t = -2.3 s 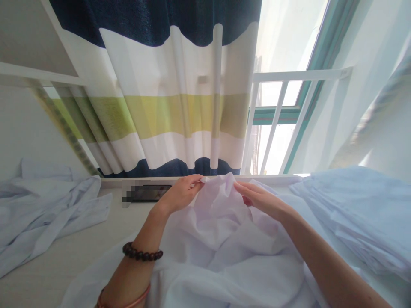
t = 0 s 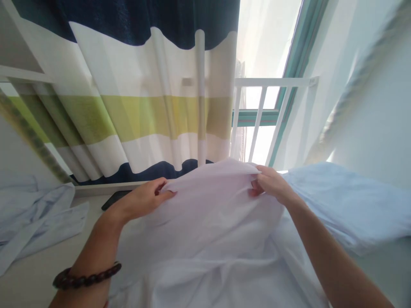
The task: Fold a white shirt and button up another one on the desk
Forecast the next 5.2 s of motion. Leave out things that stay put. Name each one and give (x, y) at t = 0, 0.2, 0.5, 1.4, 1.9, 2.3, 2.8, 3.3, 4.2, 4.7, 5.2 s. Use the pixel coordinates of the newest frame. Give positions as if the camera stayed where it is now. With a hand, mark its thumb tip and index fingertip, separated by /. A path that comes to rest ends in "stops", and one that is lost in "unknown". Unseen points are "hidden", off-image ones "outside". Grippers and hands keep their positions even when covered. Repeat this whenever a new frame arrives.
white button-up shirt: (215, 240) (214, 223) (214, 219) (225, 228) (215, 237) (208, 225) (192, 221) (196, 221) (234, 187) (220, 222) (233, 189)
left hand: (177, 189)/(170, 193) (168, 176)/(159, 175) (163, 187)/(160, 186) (168, 170)/(168, 168) (205, 204)/(204, 182) (163, 168)/(170, 165) (161, 182)/(168, 172) (183, 182)/(186, 182) (113, 124)/(117, 107) (166, 210)/(176, 191) (173, 190)/(176, 172)
right hand: (250, 179)/(249, 179) (269, 161)/(268, 150) (257, 176)/(257, 170) (264, 154)/(256, 163) (221, 198)/(214, 192) (233, 182)/(235, 164) (242, 170)/(238, 168) (216, 201)/(228, 172) (315, 125)/(295, 117) (229, 203)/(229, 187) unknown

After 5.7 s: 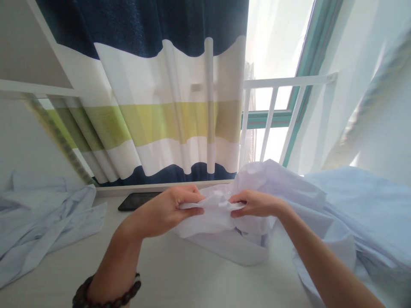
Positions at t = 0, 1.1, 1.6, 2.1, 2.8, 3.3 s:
white button-up shirt: (250, 218) (249, 221) (251, 210) (246, 215) (247, 227) (241, 213)
left hand: (206, 211)/(207, 218) (196, 206)/(211, 224) (214, 256)/(216, 252) (206, 205)/(209, 214) (206, 217)/(211, 191) (178, 180)/(172, 184)
right hand: (233, 213)/(225, 206) (245, 196)/(232, 193) (272, 155)/(271, 152) (256, 168)/(245, 171) (215, 209)/(214, 212) (243, 218)/(241, 217)

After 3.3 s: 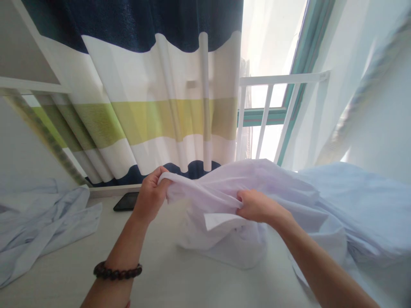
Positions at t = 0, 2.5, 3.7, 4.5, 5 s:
white button-up shirt: (238, 210) (241, 238) (236, 249) (231, 259) (232, 259)
left hand: (175, 179)/(169, 183) (216, 227)/(208, 207) (184, 290)/(193, 247) (191, 270)/(217, 252) unknown
right hand: (240, 215)/(238, 214) (274, 197)/(264, 192) (293, 245)/(283, 231) (262, 262)/(252, 238) (254, 202)/(263, 215)

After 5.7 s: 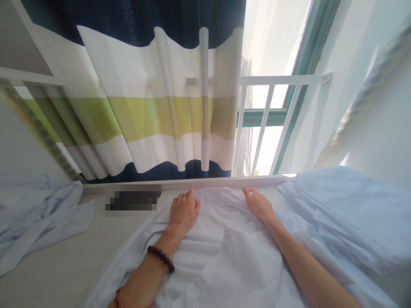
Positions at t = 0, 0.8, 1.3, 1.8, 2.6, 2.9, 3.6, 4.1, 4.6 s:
white button-up shirt: (225, 252) (223, 251) (221, 251) (220, 255) (216, 259) stops
left hand: (197, 198)/(195, 188) (173, 216)/(176, 207) (175, 202)/(173, 192) unknown
right hand: (243, 189)/(246, 193) (263, 169)/(265, 172) (258, 174)/(264, 162) (245, 197)/(254, 198) (235, 210)/(234, 206) (231, 215)/(234, 216) (228, 209)/(232, 213) (232, 211)/(228, 203) (229, 202)/(226, 205)

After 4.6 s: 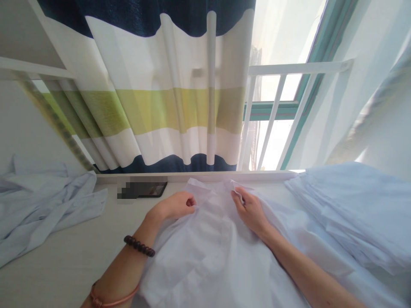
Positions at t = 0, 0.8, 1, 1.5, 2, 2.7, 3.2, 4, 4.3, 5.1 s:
white button-up shirt: (218, 248) (219, 245) (215, 246) (215, 242) (218, 244) (222, 250) (221, 252) (228, 249) (225, 247) (226, 242)
left hand: (191, 210)/(192, 210) (200, 191)/(196, 183) (198, 191)/(192, 184) (208, 177)/(200, 166) (204, 202)/(202, 200) (207, 206)/(205, 204) (207, 206)/(201, 197) (229, 192)/(223, 195) (226, 196)/(222, 201) (224, 200)/(226, 198)
right hand: (233, 194)/(230, 197) (222, 211)/(223, 204) (228, 203)/(222, 203) (229, 199)/(224, 202) (230, 205)/(227, 203) (227, 217)/(239, 221) (226, 215)/(236, 220) (228, 201)/(234, 212) (226, 201)/(226, 208) (224, 201)/(225, 206)

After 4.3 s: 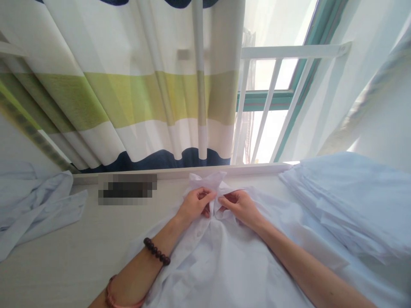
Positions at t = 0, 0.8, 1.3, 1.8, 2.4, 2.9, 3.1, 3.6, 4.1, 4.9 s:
left hand: (218, 194)/(214, 198) (216, 198)/(218, 195) (218, 205)/(214, 197) (218, 204)/(214, 203) (218, 204)/(215, 204) stops

